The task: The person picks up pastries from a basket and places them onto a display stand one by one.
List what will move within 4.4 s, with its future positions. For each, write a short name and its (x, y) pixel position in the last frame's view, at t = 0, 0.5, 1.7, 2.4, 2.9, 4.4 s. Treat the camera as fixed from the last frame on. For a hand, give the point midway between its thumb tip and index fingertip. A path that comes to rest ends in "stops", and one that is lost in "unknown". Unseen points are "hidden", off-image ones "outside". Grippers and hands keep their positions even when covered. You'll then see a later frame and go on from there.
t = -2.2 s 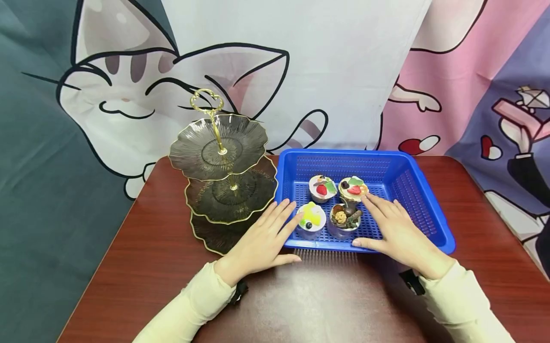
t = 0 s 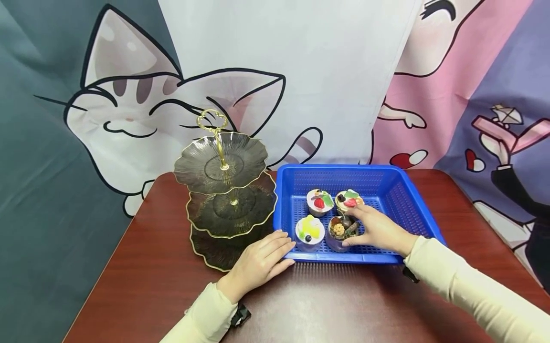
chocolate and cookie topped dessert cup: (341, 232) (341, 233) (344, 234) (346, 229) (351, 226) (333, 202)
right hand: (345, 228) (345, 231) (346, 231) (348, 227) (353, 224) (335, 201)

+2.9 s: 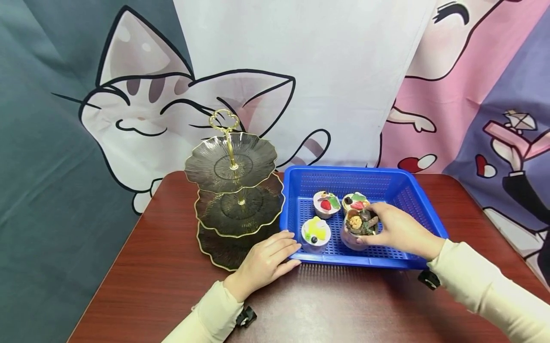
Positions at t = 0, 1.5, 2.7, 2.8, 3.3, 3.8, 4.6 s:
chocolate and cookie topped dessert cup: (358, 229) (341, 204) (325, 182) (324, 181) (317, 174) (310, 168) (297, 147)
right hand: (361, 227) (344, 203) (328, 179) (327, 177) (320, 170) (312, 163) (299, 144)

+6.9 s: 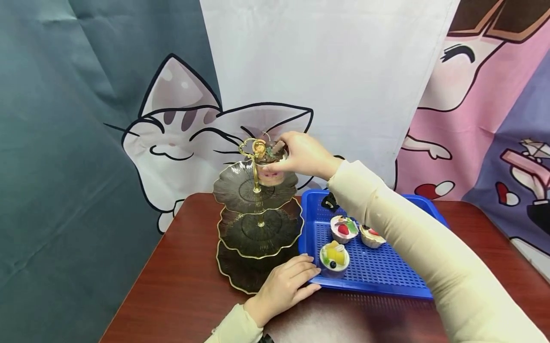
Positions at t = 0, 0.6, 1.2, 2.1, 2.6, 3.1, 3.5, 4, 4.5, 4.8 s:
right hand: (269, 162) (270, 163) (267, 163) (262, 161) (262, 160) (263, 158) (274, 153) (288, 154) (305, 160) (312, 167)

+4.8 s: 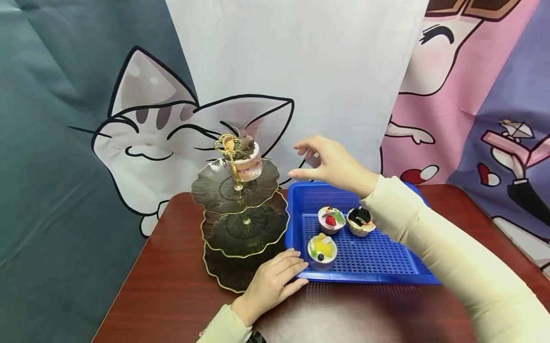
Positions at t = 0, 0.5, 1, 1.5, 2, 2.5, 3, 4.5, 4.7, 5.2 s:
right hand: (292, 161) (302, 174) (314, 194) (323, 217) (328, 241) (329, 246) (327, 246) (324, 251) stops

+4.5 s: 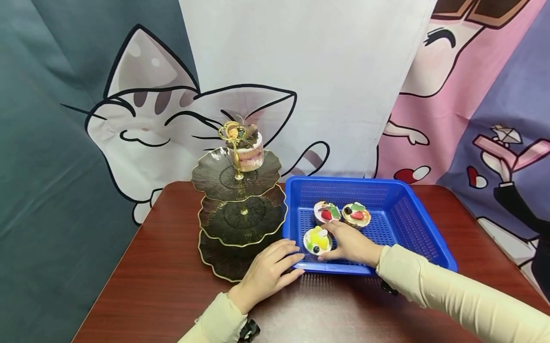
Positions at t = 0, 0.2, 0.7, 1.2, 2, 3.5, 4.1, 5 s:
yellow fruit topped dessert cup: (318, 244) (318, 244) (319, 244) (321, 244) (322, 242) (330, 238) (333, 226) (328, 204)
right hand: (320, 244) (320, 245) (320, 244) (320, 244) (323, 238) (333, 237) (335, 226) (332, 201)

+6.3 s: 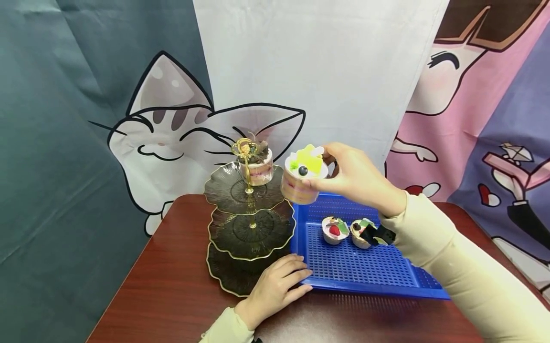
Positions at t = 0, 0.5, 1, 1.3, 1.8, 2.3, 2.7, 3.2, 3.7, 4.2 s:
yellow fruit topped dessert cup: (304, 174) (280, 174) (265, 179) (261, 180) stops
right hand: (309, 171) (283, 171) (267, 177) (264, 179) (261, 180) (259, 180) (259, 180) (263, 179) (272, 176) (279, 176)

